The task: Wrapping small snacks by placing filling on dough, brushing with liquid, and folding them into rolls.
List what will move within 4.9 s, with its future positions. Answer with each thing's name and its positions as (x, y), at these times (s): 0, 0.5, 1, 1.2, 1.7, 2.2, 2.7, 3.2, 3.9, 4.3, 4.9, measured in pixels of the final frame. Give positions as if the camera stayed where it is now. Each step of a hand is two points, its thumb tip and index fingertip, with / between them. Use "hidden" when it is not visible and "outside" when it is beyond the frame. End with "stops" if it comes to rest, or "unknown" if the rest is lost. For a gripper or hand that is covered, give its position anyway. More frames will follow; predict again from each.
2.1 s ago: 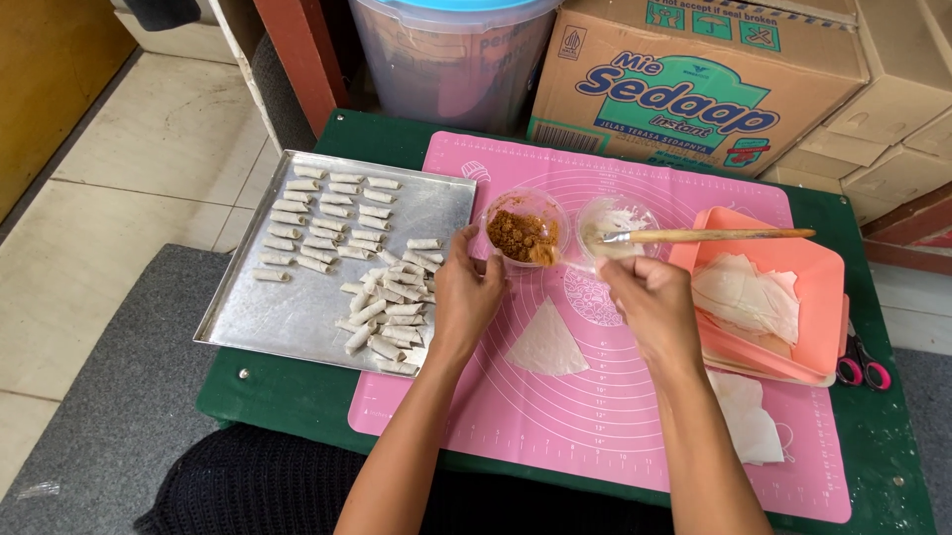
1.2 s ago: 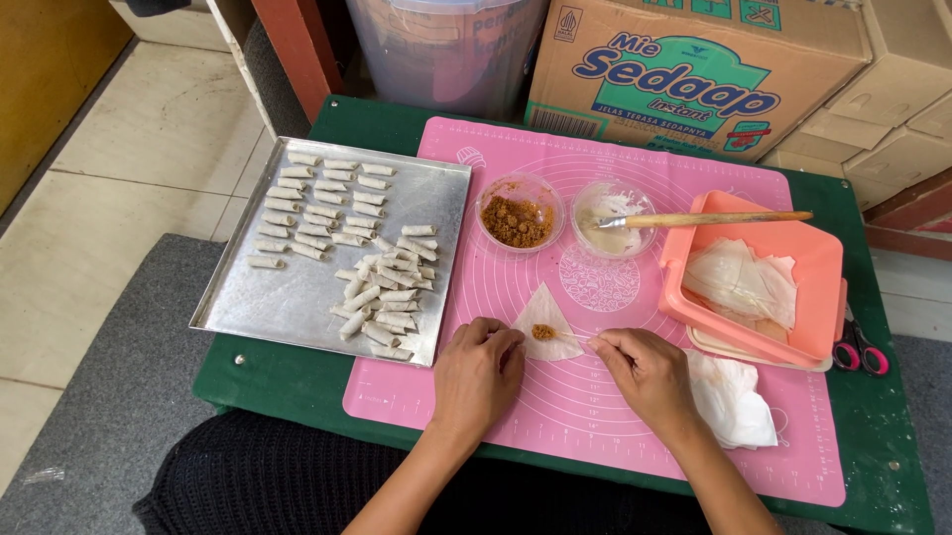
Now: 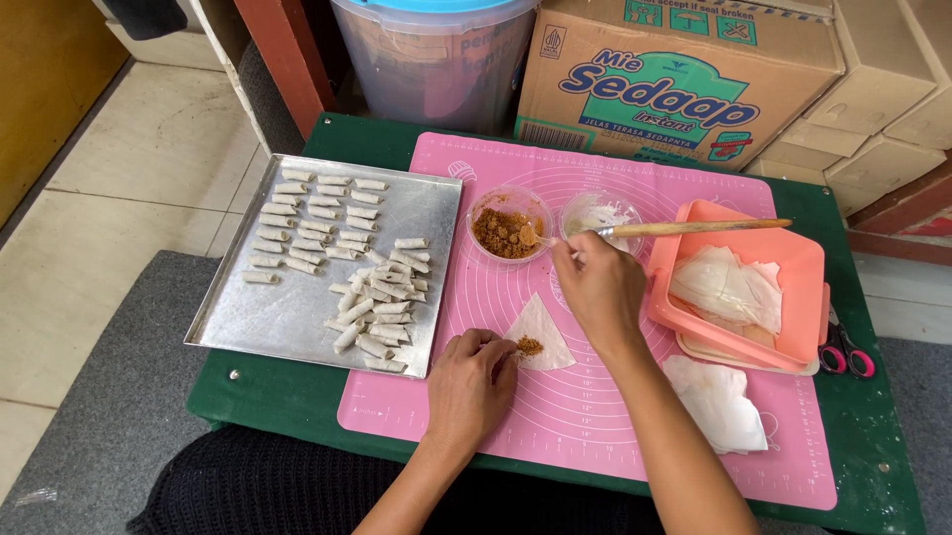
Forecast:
wooden-handled brush: (684, 227) (684, 227) (674, 223) (671, 218) (733, 221) (669, 287) (652, 282) (695, 274) (663, 276) (721, 244) (692, 242)
triangular dough wrapper: (537, 339) (540, 338) (564, 358) (564, 358) (564, 358) (536, 337) stops
left hand: (507, 356)/(511, 343) (518, 340)/(520, 321) (570, 286)/(583, 267) (568, 279)/(581, 264) (553, 301)/(583, 274) (503, 357)/(500, 353) (500, 358)/(499, 357) (499, 357)/(497, 358) (497, 357)/(497, 358) (498, 356)/(498, 357) (499, 354)/(500, 346)
right hand: (558, 240)/(566, 261) (652, 231)/(668, 220) (717, 214)/(730, 200) (713, 205)/(714, 202) (798, 204)/(788, 213) (731, 269)/(727, 266) (701, 264)/(696, 267) (760, 260)/(756, 267) (717, 259)/(712, 263) (782, 234)/(778, 239) (763, 239)/(794, 230)

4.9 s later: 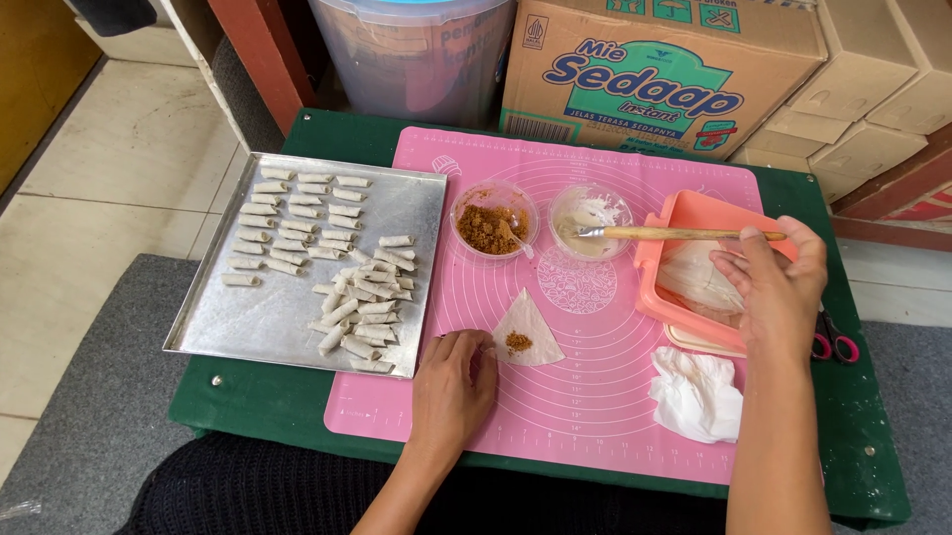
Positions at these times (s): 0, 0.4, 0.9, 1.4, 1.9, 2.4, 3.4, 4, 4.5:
left hand: (486, 352)/(488, 344) (474, 350)/(477, 346) (483, 347)/(474, 355) (489, 340)/(484, 347) (486, 342)/(488, 353) (508, 350)/(504, 351) (512, 348)/(513, 340) (508, 348)/(509, 347) (510, 349)/(509, 347)
right hand: (749, 229)/(779, 219) (661, 321)/(672, 308) (525, 361)/(521, 352) (520, 362)/(519, 354) (518, 358)/(520, 355) (522, 367)/(524, 370) (561, 358)/(562, 360) (545, 356)/(554, 352) (545, 356)/(556, 342)

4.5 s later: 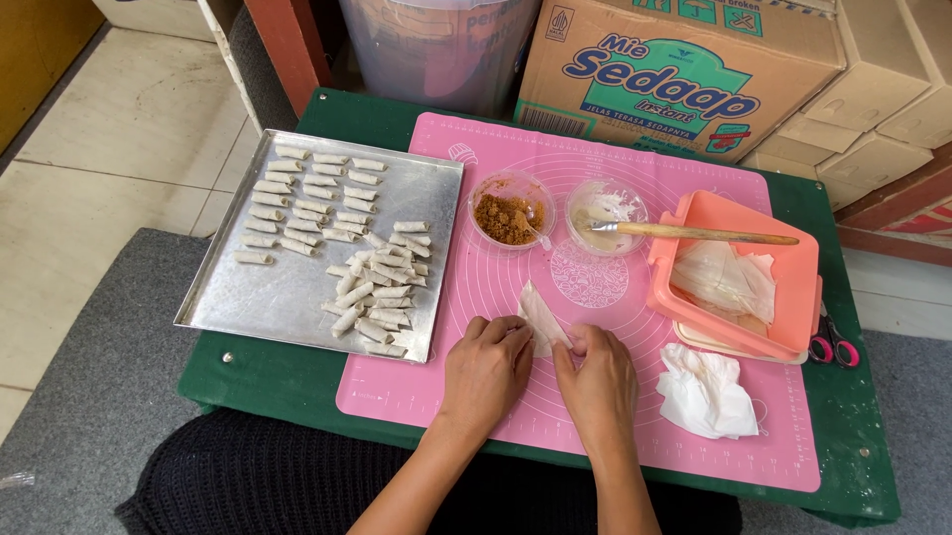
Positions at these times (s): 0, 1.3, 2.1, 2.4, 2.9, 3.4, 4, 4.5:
triangular dough wrapper: (541, 322) (534, 317) (535, 313) (534, 312) (535, 308) stops
left hand: (527, 337)/(526, 335) (522, 346)/(530, 338) (529, 360)/(527, 346) (527, 346)/(524, 342) (526, 332)/(520, 326) (522, 338)/(523, 330) (523, 333)/(524, 327) (521, 321)/(513, 323)
right hand: (559, 346)/(570, 333) (554, 352)/(545, 348) (545, 344)/(537, 343) (537, 352)/(535, 341) (545, 333)/(544, 329) (541, 335)/(540, 337) (542, 329)/(543, 333) (545, 328)/(545, 330)

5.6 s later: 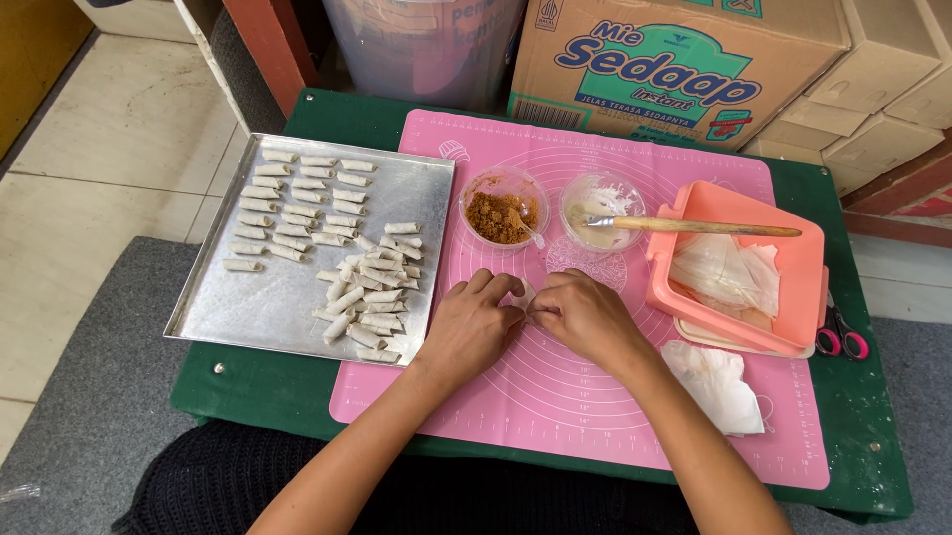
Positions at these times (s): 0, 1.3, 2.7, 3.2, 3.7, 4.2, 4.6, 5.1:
triangular dough wrapper: (525, 302) (528, 301) (530, 295) (530, 290) (530, 288) (511, 288) (404, 236) (406, 233)
left hand: (517, 318)/(516, 318) (518, 316)/(519, 317) (521, 298)/(518, 299) (517, 293)/(518, 296) (512, 285)/(518, 288) (490, 295)/(501, 290) (385, 255)/(397, 226) (523, 253)/(545, 230)
right hand: (539, 319)/(545, 324) (543, 322)/(543, 324) (536, 309)/(541, 311) (537, 302)/(541, 305) (538, 298)/(543, 303) (515, 309)/(525, 301) (417, 235)/(417, 233) (532, 257)/(537, 250)

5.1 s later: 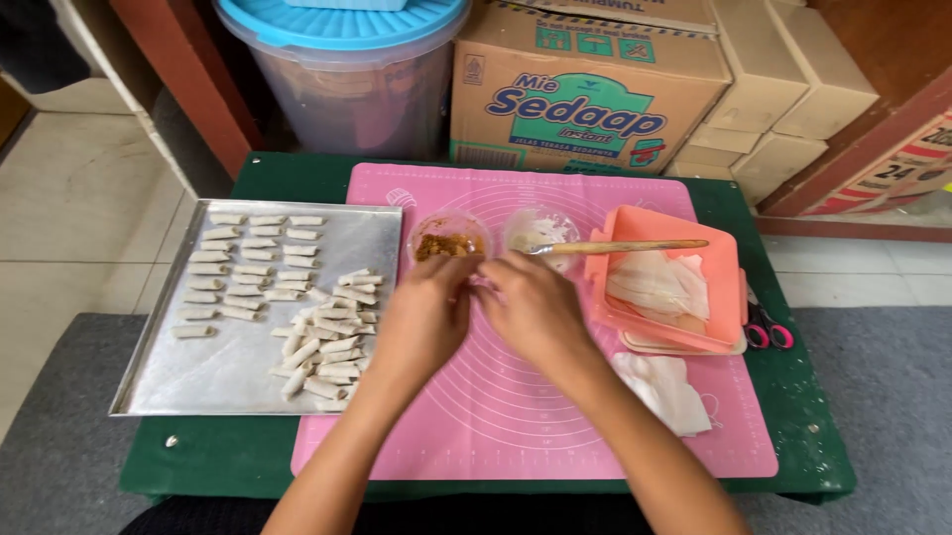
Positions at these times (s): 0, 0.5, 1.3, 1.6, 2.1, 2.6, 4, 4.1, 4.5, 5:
small clear plastic spoon: (473, 263) (473, 263) (473, 263) (473, 263) (473, 263) (473, 263) (479, 262) (486, 251) (472, 241) (450, 243)
triangular dough wrapper: (652, 285) (667, 266) (667, 303) (582, 333) (496, 329) (485, 356) (488, 352) (488, 353) (487, 353) (478, 358)
left hand: (468, 288)/(486, 264) (633, 297)/(647, 293) (631, 294)/(635, 287) (546, 320)/(554, 312) (464, 333)/(481, 318) (469, 382)/(464, 378) (482, 391)/(483, 365) (483, 391)/(484, 366) (487, 391)/(486, 367) (432, 301)/(429, 268)
right hand: (476, 290)/(480, 284) (673, 300)/(664, 291) (690, 283)/(677, 281) (609, 322)/(604, 315) (538, 340)/(528, 330) (518, 372)/(502, 375) (485, 275)/(498, 289) (493, 257)/(503, 276) (482, 244)/(486, 261) (459, 243)/(466, 256)

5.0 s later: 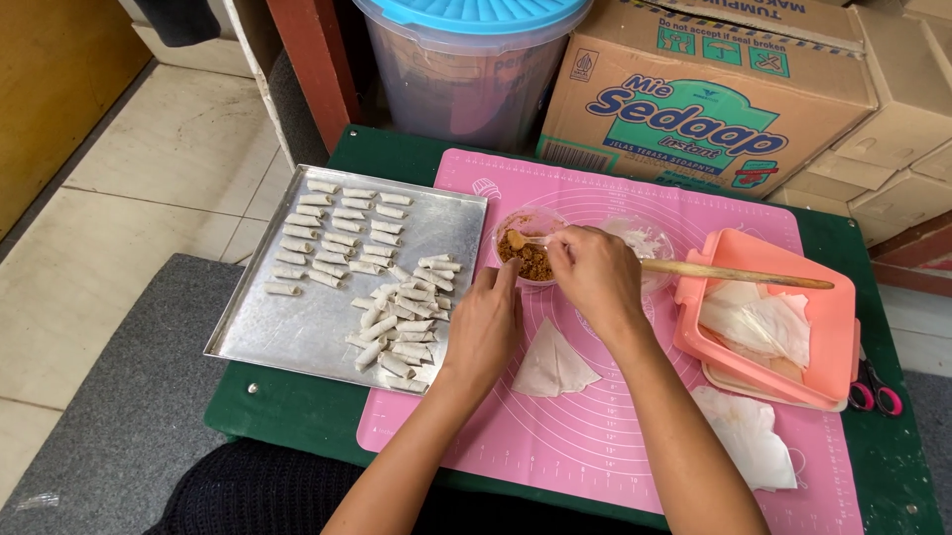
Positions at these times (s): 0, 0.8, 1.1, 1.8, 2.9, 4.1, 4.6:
small clear plastic spoon: (537, 241) (541, 237) (547, 235) (590, 297) (593, 374) (566, 264) (561, 269)
left hand: (513, 298)/(515, 263) (512, 288)/(522, 277) (512, 285)/(521, 276) (529, 378)/(530, 372) (565, 425)/(559, 389) (560, 424)/(554, 395) (546, 394)/(545, 361)
right hand: (553, 243)/(556, 258) (554, 242)/(547, 253) (565, 240)/(558, 247) (621, 301)/(614, 321) (623, 382)/(621, 376) (577, 268)/(576, 285) (773, 279)/(817, 298)

